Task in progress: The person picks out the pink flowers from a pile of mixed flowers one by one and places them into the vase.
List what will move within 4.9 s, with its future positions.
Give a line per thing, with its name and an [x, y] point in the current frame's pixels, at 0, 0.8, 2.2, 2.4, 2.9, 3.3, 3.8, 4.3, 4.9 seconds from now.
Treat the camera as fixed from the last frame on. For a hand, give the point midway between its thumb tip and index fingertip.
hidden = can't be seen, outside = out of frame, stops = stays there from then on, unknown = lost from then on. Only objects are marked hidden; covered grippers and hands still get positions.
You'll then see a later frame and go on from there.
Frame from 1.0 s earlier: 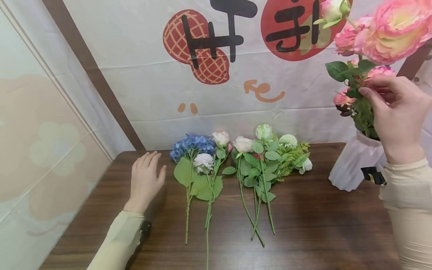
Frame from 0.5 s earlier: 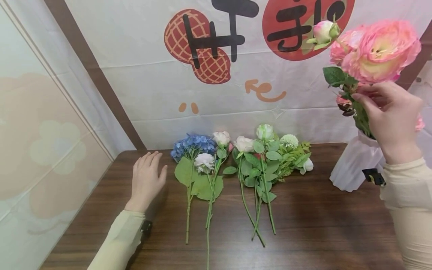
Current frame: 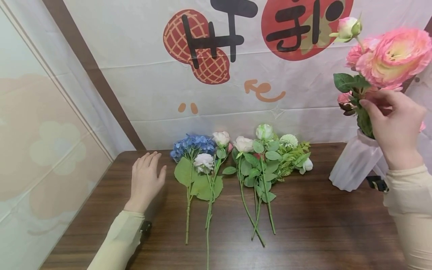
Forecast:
pink peony stem with bud: [383, 66] [403, 76] [404, 101] [402, 100] [397, 102] [409, 88] [413, 85] [413, 88] [413, 95]
right hand: [355, 95] [367, 108] [372, 116] [374, 113] [373, 104] [384, 99] [383, 107] [383, 115] [380, 122]

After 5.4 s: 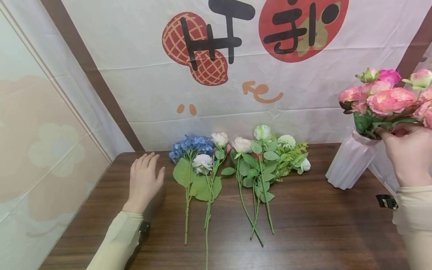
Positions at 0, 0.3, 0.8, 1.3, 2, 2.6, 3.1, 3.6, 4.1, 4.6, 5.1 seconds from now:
right hand: [374, 130] [375, 133] [373, 134] [382, 137] [326, 124] [280, 125] [267, 127] [276, 125] [274, 127] [272, 128] [268, 131]

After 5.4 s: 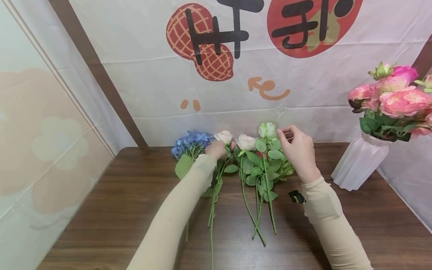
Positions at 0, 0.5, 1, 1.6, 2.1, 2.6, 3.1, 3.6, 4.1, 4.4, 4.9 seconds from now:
pink tulip: [232, 149] [227, 152] [222, 156] [217, 149] [215, 140] [210, 129] [212, 127] [215, 127] [220, 126] [226, 127] [236, 129]
small cream rose: [223, 143] [229, 143] [234, 144] [227, 154] stops
left hand: [215, 152] [217, 153] [217, 152] [213, 140] [209, 127] [205, 116] [206, 115] [207, 116] [209, 115] [214, 118] [223, 121]
right hand: [270, 131] [266, 134] [261, 139] [257, 143] [257, 142] [259, 141] [258, 138] [254, 132] [238, 132] [234, 136] [234, 136]

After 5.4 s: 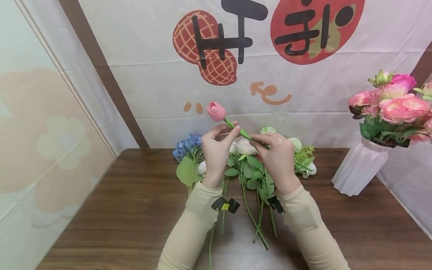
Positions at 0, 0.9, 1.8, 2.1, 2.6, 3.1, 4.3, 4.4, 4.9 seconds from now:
pink tulip: [242, 133] [264, 123] [295, 103] [308, 97] [326, 92] [346, 85] [379, 87] [377, 88] [384, 89]
left hand: [230, 124] [210, 135] [186, 148] [177, 152] [166, 156] [165, 155] stops
right hand: [241, 138] [261, 128] [291, 104] [303, 99] [320, 93] [339, 87] [366, 96] [364, 98] [372, 98]

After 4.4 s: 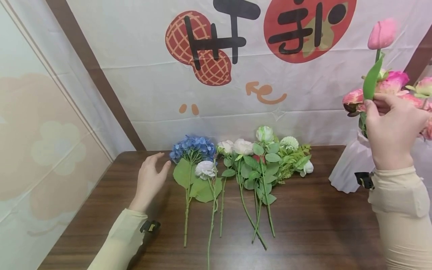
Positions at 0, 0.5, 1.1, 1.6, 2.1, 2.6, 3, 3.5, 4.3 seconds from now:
pink tulip: [371, 86] [377, 87] [383, 86] [389, 84] [382, 88] [395, 84] [391, 99] [393, 105] [393, 107]
right hand: [358, 96] [366, 96] [379, 93] [384, 89] [379, 97] [379, 99] [370, 113] [371, 117] [389, 96]

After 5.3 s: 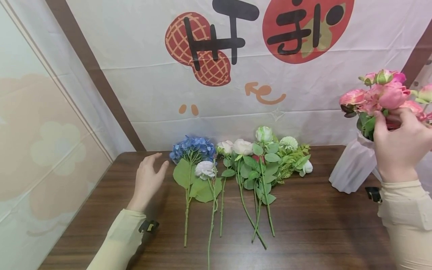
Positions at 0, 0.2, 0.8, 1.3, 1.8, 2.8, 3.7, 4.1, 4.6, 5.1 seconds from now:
right hand: [373, 109] [371, 110] [370, 115] [367, 119] [361, 120] [294, 127] [267, 130] [267, 131] [268, 131] [271, 130]

